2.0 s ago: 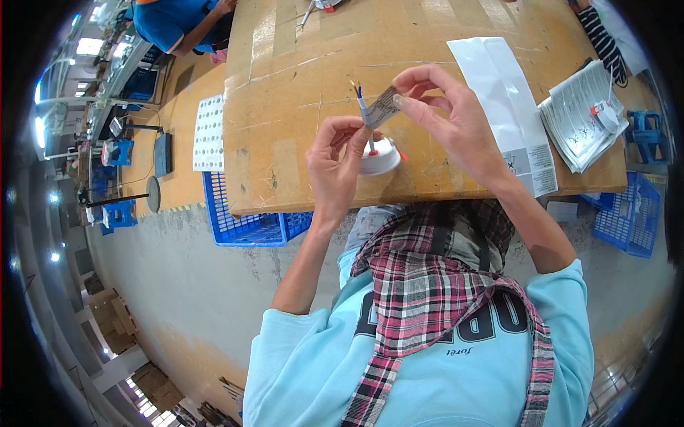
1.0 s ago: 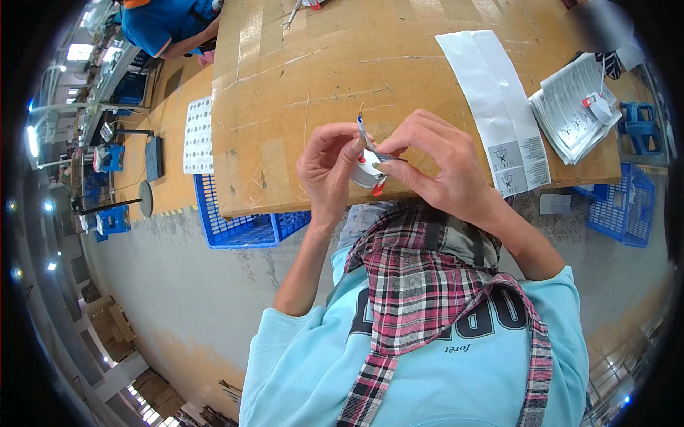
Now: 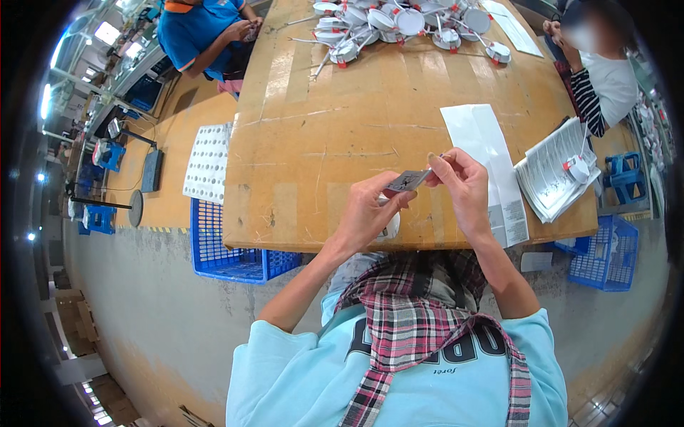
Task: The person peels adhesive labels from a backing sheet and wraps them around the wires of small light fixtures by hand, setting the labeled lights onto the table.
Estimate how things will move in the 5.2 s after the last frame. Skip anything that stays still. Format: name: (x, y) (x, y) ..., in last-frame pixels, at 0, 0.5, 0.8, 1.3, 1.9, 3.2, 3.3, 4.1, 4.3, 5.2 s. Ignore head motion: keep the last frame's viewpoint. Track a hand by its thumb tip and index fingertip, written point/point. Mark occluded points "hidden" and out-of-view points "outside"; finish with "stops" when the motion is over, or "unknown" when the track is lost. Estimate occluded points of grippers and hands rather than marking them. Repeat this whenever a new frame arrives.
round white light fixture with red clips and wire: (387, 222) (385, 213) (392, 223) (392, 224) (391, 215) (382, 210) (381, 210) (392, 199) (388, 188) (378, 189)
silver printed adhesive label: (407, 180) (410, 159) (417, 165) (414, 166) (408, 164) (417, 186) (417, 186) (425, 184) (423, 182) (429, 177)
left hand: (410, 196)/(411, 181) (407, 184)/(411, 184) (413, 191)/(418, 190) (415, 187)/(417, 188) (406, 182)/(409, 185) (406, 200)/(408, 197) (406, 199)/(407, 198) (418, 212)/(419, 200) (415, 210)/(416, 202) (305, 91)/(308, 85)
right hand: (432, 159)/(433, 170) (442, 148)/(436, 162) (446, 155)/(439, 167) (440, 155)/(435, 169) (439, 162)/(433, 171) (439, 206)/(432, 204) (439, 205)/(432, 203) (437, 204)/(430, 203) (437, 202)/(430, 201) (417, 150)/(414, 145)

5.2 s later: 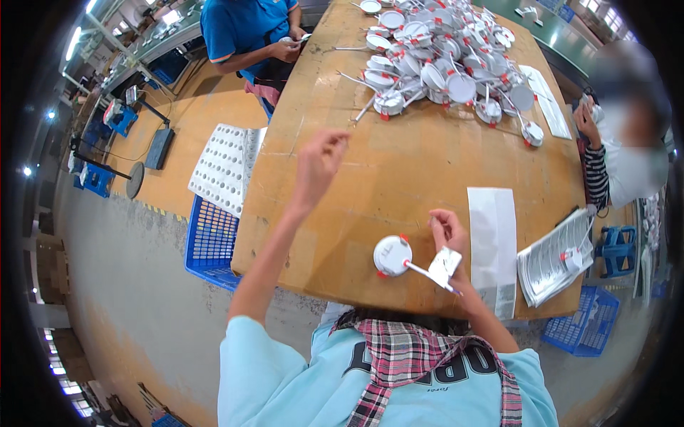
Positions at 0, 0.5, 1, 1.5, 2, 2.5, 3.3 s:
metal hex key: hidden hidden (302, 88) (467, 188) (479, 204) (466, 273) (457, 288)
left hand: (343, 142)/(346, 135) (322, 55)/(317, 55) (298, 77)/(302, 78) (451, 209)/(452, 215) (461, 229)/(463, 231) (443, 260)/(430, 230) (443, 271)/(437, 267)
right hand: (434, 222)/(432, 216) (429, 229)/(426, 224) (429, 233)/(427, 227) (466, 202)/(453, 194) (478, 221)/(465, 219) (483, 277)/(476, 275) (474, 294)/(471, 290)

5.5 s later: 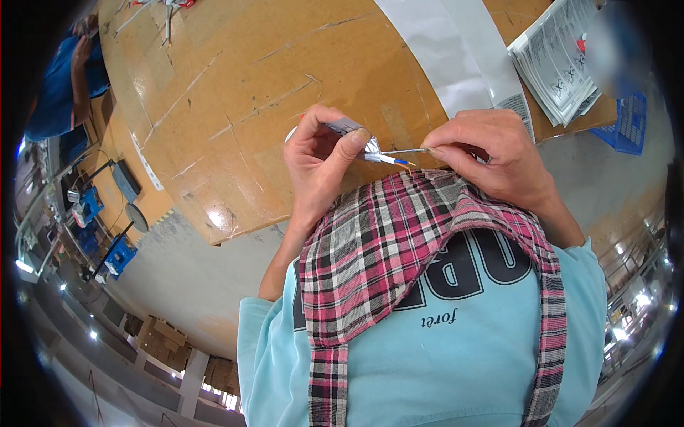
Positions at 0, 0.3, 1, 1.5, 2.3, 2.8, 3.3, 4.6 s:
round white light fixture with red clips and wire: (305, 137) (305, 137) (301, 145) (311, 147) (300, 121) (300, 123) (304, 127) (307, 112)
silver printed adhesive label: (353, 131) (353, 130) (353, 121) (360, 114) (361, 118) (359, 117) (373, 125) (342, 104)
metal hex key: (408, 151) (409, 149) (397, 138) (390, 138) (391, 150) (385, 146) (393, 153) (374, 133)
left hand: (363, 135)/(350, 127) (364, 134)/(352, 126) (366, 125)/(356, 121) (361, 149)/(320, 119) (374, 178)/(392, 162) (376, 162)/(386, 154) (390, 173)/(405, 166) (339, 135)/(332, 136)
right hand: (437, 152)/(435, 146) (437, 151)/(435, 145) (422, 137)/(427, 133) (425, 139)/(425, 132) (413, 155)/(421, 151) (417, 160)/(425, 152) (415, 157)/(427, 152) (419, 152)/(431, 150)

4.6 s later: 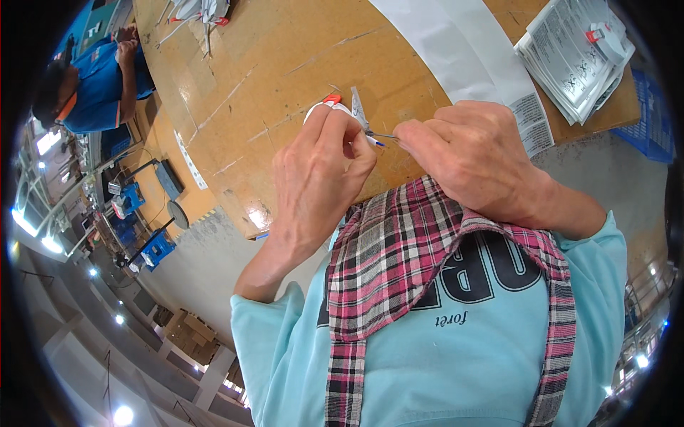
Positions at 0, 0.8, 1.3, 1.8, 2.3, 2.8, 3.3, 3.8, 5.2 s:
round white light fixture with red clips and wire: (329, 117) (317, 126) (314, 125) (320, 127) (316, 123) (330, 121) (334, 121) (342, 130) (349, 135)
silver printed adhesive label: (358, 110) (354, 102) (346, 110) (352, 112) (352, 106) (362, 108) (352, 109) (356, 115) (367, 137)
metal hex key: (387, 136) (342, 54) stops
right hand: (426, 151)/(436, 148) (379, 116)/(383, 106) (379, 130)/(382, 122) (381, 136)/(383, 130) (381, 134)/(382, 127) (383, 130)/(384, 120) (383, 131)/(378, 122) (383, 139)/(387, 132) (383, 138)/(384, 127)

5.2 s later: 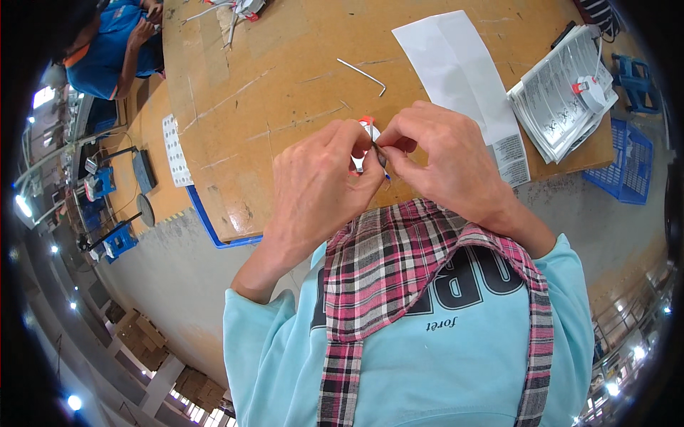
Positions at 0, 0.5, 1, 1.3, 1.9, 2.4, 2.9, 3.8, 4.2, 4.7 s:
round white light fixture with red clips and wire: (362, 144) (363, 142) (362, 144) (365, 141) (369, 147) (376, 157) (378, 164) (375, 158) (389, 122) (390, 120)
silver printed adhesive label: (377, 149) (372, 132) (377, 149) (378, 146) (380, 154) (388, 159) (396, 163) (395, 164) (395, 149) (398, 153)
left hand: (365, 153)/(359, 151) (370, 149)/(362, 149) (369, 147)/(361, 148) (371, 148)/(360, 149) (376, 147)/(370, 154) (382, 148)/(380, 157) (390, 147)/(387, 163) (392, 146)/(384, 151) (379, 136)/(380, 142) (378, 137)/(377, 147)
right hand: (392, 152)/(394, 142) (391, 146)/(390, 135) (388, 145)/(391, 141) (389, 148)/(392, 139) (396, 150)/(392, 143) (400, 153)/(400, 142) (398, 155)/(408, 145) (403, 153)/(406, 146) (404, 142)/(403, 148) (402, 132)/(410, 154)

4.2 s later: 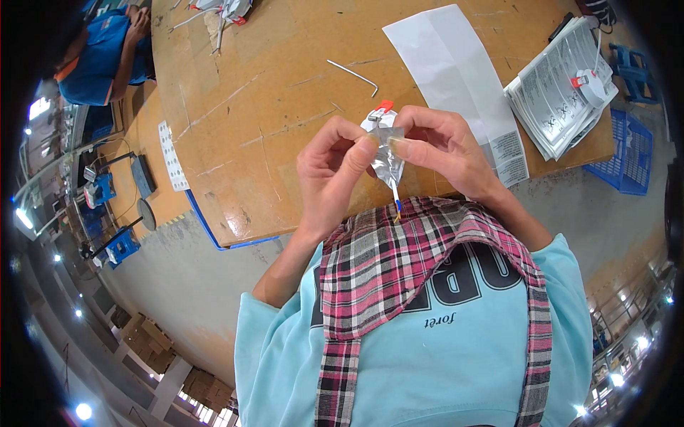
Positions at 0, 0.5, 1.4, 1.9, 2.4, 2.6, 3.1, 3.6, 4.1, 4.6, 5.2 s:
round white light fixture with red clips and wire: (382, 126) (382, 124) (388, 140) (392, 129) (392, 134) (392, 134) (392, 134) (394, 117) (366, 95) stops
silver printed adhesive label: (388, 155) (392, 159) (396, 105) (402, 69) (405, 83) (406, 83) (402, 87) (409, 60) (417, 101) (392, 83) (373, 44)
metal hex key: (354, 74) (354, 74) (354, 74) (349, 69) (175, 47) (149, 22) hidden hidden hidden hidden hidden
left hand: (371, 142)/(373, 148) (370, 143)/(370, 153) (333, 144)/(322, 115) (333, 72)/(333, 53) (182, 44)/(184, 43) (152, 28)/(151, 26) (277, 7)/outside (409, 105)/(400, 69) (373, 74)/(367, 57) (374, 74)/(371, 72) (350, 38)/(352, 38)
right hand: (397, 148)/(397, 153) (395, 137)/(405, 160) (459, 100)/(426, 122) (442, 84)/(450, 48) (417, 83)/(420, 80) (421, 81)/(422, 78) (413, 86)/(413, 83) (420, 60)/(423, 59) (432, 106)/(436, 111) (410, 83)/(417, 78) (387, 45)/(393, 38)

